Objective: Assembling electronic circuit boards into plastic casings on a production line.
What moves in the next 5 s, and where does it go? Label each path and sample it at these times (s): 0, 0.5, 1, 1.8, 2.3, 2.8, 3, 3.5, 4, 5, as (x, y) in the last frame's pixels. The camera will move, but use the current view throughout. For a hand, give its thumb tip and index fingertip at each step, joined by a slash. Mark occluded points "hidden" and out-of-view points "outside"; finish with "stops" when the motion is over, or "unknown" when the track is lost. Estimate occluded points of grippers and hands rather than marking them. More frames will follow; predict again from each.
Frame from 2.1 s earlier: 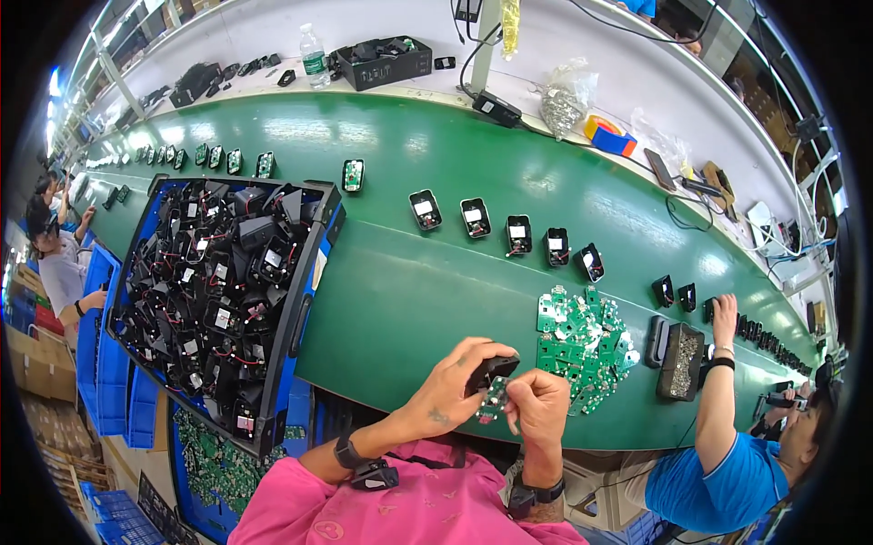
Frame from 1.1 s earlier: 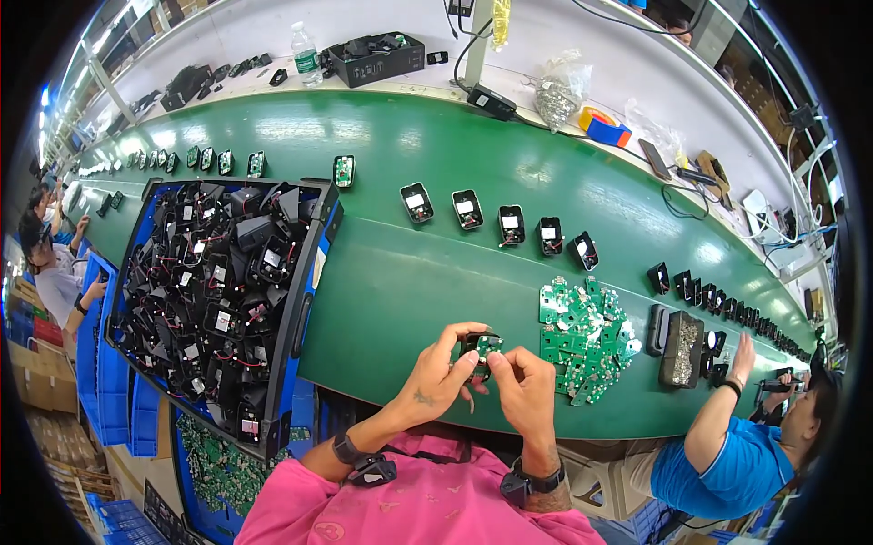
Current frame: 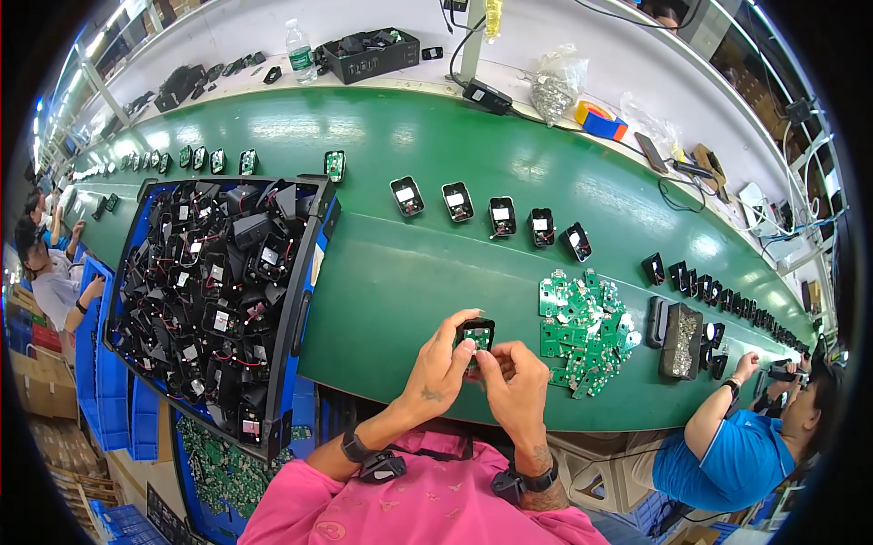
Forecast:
black plastic casing: (476, 341) (479, 346) (476, 345) (436, 300) (401, 281) (390, 276) (381, 260) (371, 175) (354, 172) (354, 172)
green circuit board: (476, 345) (477, 346) (474, 346) (435, 301) (402, 278) (391, 276) (383, 260) (371, 174) (354, 171) (354, 171)
black plastic casing: (406, 196) (406, 196) (406, 196) (406, 196) (406, 196) (406, 196) (401, 202) (410, 288) (437, 356) (470, 366)
left hand: (467, 341)/(473, 316) (468, 340)/(476, 323) (467, 341)/(476, 325) (427, 293)/(432, 278) (395, 274)/(405, 276) (381, 268)/(388, 255) (372, 251)/(376, 243) (364, 165)/(358, 163) (452, 322)/(471, 324) (480, 337)/(494, 338)
right hand: (481, 358)/(492, 351) (484, 355)/(489, 348) (482, 353)/(489, 333) (442, 293)/(439, 275) (409, 252)/(412, 287) (402, 256)/(400, 251) (406, 206)/(383, 172) (432, 302)/(441, 246) (482, 379)/(504, 327) (517, 345)/(509, 345)

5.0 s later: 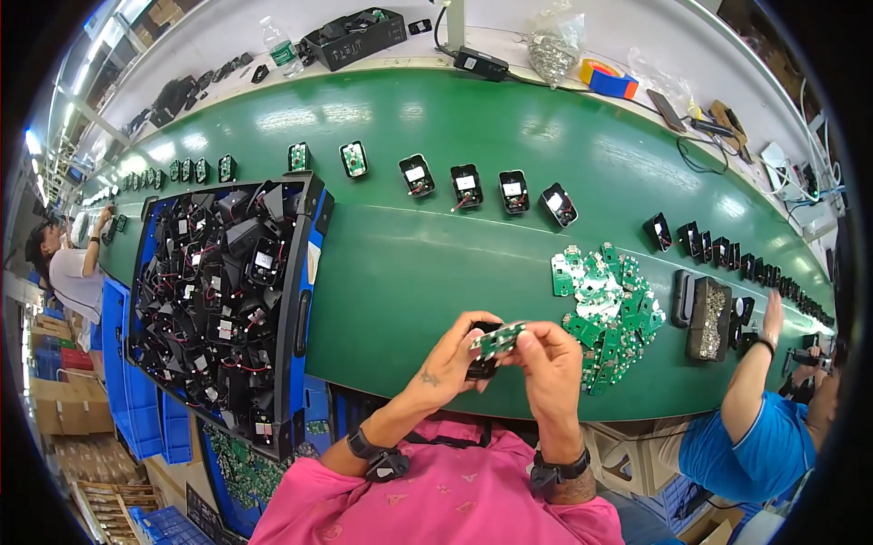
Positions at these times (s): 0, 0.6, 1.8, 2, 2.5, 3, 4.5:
black plastic casing: (482, 350) (474, 341) (482, 328) (482, 330) (484, 330) (487, 329) (497, 349)
green circuit board: (498, 341) (499, 346) (518, 343) (497, 350) (488, 343) (483, 346) (489, 373)
left hand: (479, 327)/(499, 324) (457, 313)/(488, 316) (487, 355)/(494, 342) (486, 360)/(495, 345) (483, 355)/(477, 304) (479, 352)/(479, 308) (475, 383)/(489, 325)
right hand: (522, 332)/(514, 332) (525, 341)/(518, 347) (543, 337)/(537, 345) (523, 343)/(517, 350) (508, 340)/(507, 342) (491, 351)/(486, 346) (502, 385)/(505, 385)

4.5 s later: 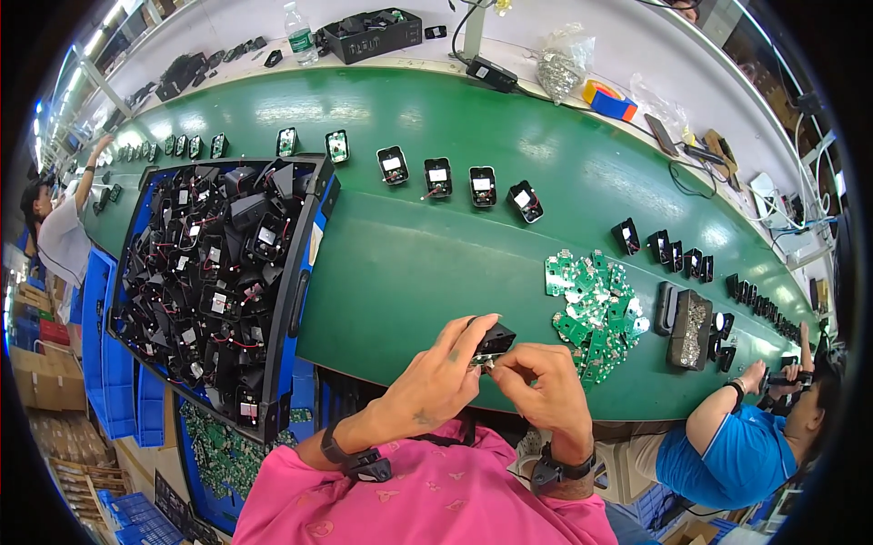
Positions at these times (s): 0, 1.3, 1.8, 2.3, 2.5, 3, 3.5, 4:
green circuit board: (487, 361) (479, 348) (493, 345) (496, 338) (493, 343) (492, 343) (485, 334) (488, 328)
left hand: (473, 370)/(490, 313) (485, 365)/(493, 311) (486, 348)/(505, 312) (479, 338)/(487, 297) (481, 341)/(496, 301) (476, 342)/(493, 298) (473, 336)/(482, 305) (476, 332)/(484, 304)
right hand: (498, 373)/(500, 373) (491, 357)/(491, 350) (505, 342)/(508, 358) (495, 346)/(497, 341) (497, 346)/(495, 339) (501, 344)/(498, 349) (497, 340)/(501, 346) (494, 329)/(500, 303)

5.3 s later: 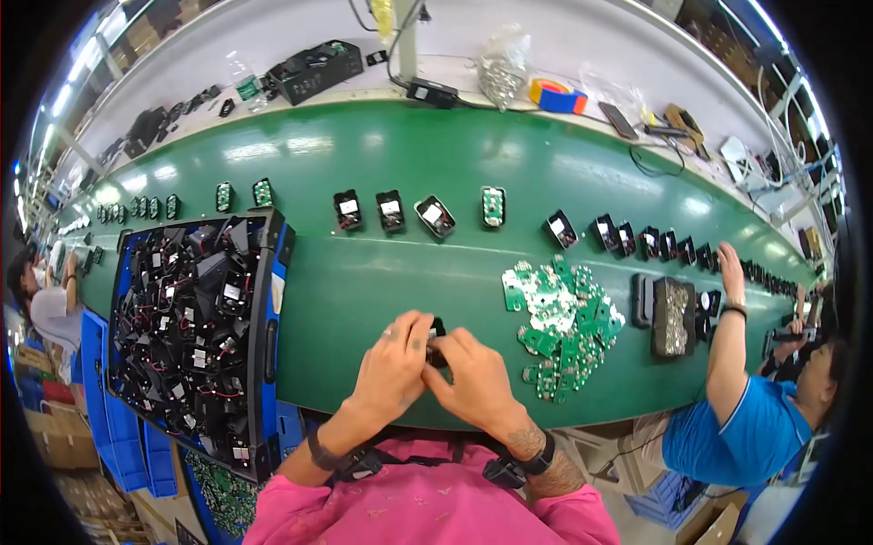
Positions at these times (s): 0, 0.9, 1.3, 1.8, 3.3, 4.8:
black plastic casing: (435, 343) (430, 383) (436, 385) (442, 385) (429, 363) (449, 371)
green circuit board: hidden (550, 357) (465, 390) (463, 389) (448, 380) (455, 394)
left hand: (424, 367)/(428, 314) (453, 408)/(463, 368) (457, 418)/(470, 372) (459, 413)/(453, 349) (439, 389)/(446, 345) (456, 384)/(459, 341)
right hand: (428, 370)/(433, 349) (560, 350)/(557, 345) (487, 383)/(480, 377) (486, 380)/(480, 377) (463, 388)/(469, 389) (470, 388)/(480, 394)

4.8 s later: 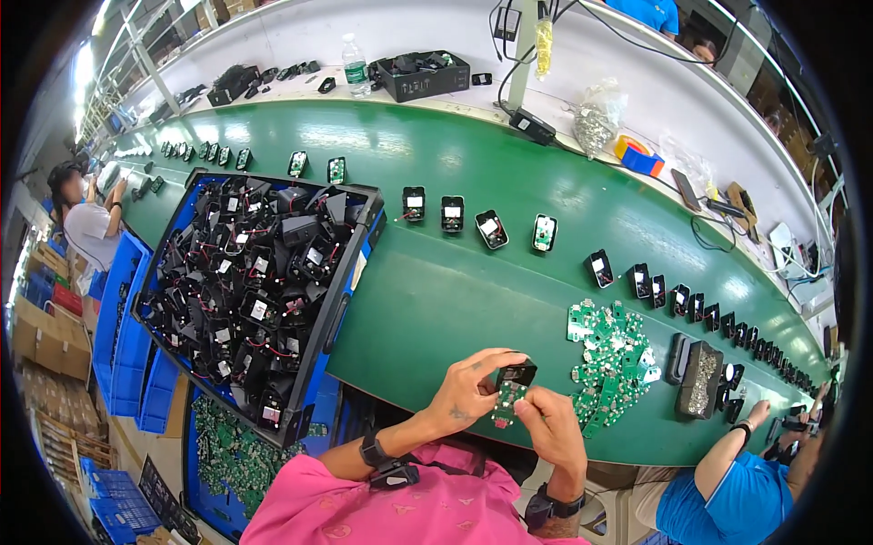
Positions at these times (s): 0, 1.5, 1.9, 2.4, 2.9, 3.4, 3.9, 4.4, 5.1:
black plastic casing: (516, 376) (508, 348) (510, 350) (499, 304) (552, 230) (534, 228) stops
green circuit board: (507, 401) (506, 349) (508, 351) (499, 303) (551, 229) (534, 226) stops
black plastic casing: (413, 204) (413, 204) (413, 204) (413, 204) (438, 224) (463, 245) (492, 342) (509, 356) (494, 356)
green circuit board: hidden hidden hidden hidden hidden hidden hidden (503, 397) (505, 379)
left hand: (506, 394)/(521, 354) (499, 344)/(508, 323) (503, 347)/(516, 324) (499, 302)/(502, 284) (398, 202)/(403, 174) (474, 266)/(460, 210) (494, 362)/(492, 306) (505, 381)/(518, 325) (494, 377)/(503, 368)
right hand: (521, 399)/(526, 407) (513, 349)/(519, 328) (513, 351)/(521, 325) (510, 334)/(517, 278) (551, 260)/(562, 219) (597, 317)/(603, 280) (580, 327)/(582, 311) (520, 387)/(512, 386) (522, 381)/(517, 377)

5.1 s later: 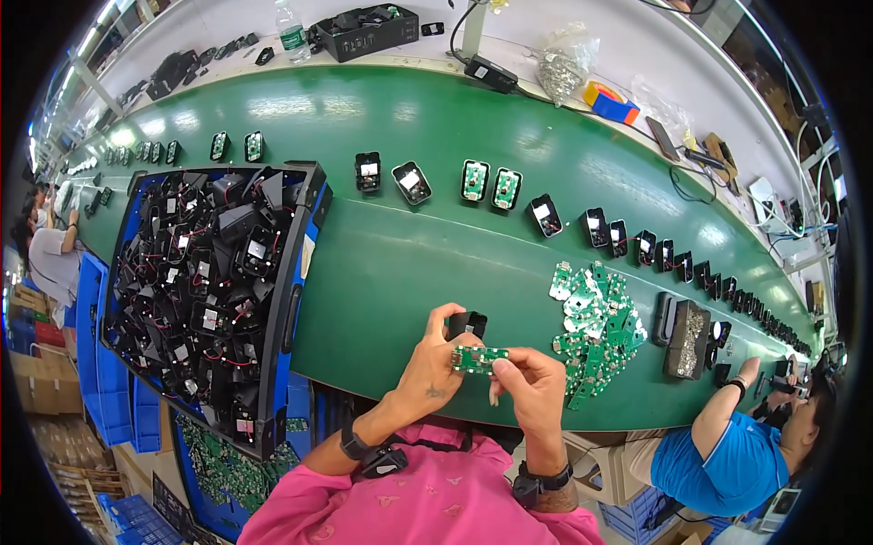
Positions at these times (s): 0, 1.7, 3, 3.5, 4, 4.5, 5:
black plastic casing: (467, 331) (362, 350) (507, 350) (507, 354) (496, 345) (491, 349) (501, 344)
green circuit board: (480, 360) (369, 358) (506, 372) (506, 376) (494, 361) (500, 358) (502, 375)
black plastic casing: (368, 172) (349, 191) (332, 231) stops
left hand: (468, 356)/(477, 346) (367, 366)/(360, 327) (490, 380)/(510, 327) (488, 384)/(519, 337) (478, 369)/(499, 327) (489, 377)/(498, 328) (490, 359)/(515, 332)
right hand: (498, 362)/(493, 358) (350, 205)/(364, 165) (509, 385)/(511, 388) (507, 390)/(511, 389) (492, 374)/(496, 373) (512, 357)/(511, 361) (511, 366)/(512, 383)

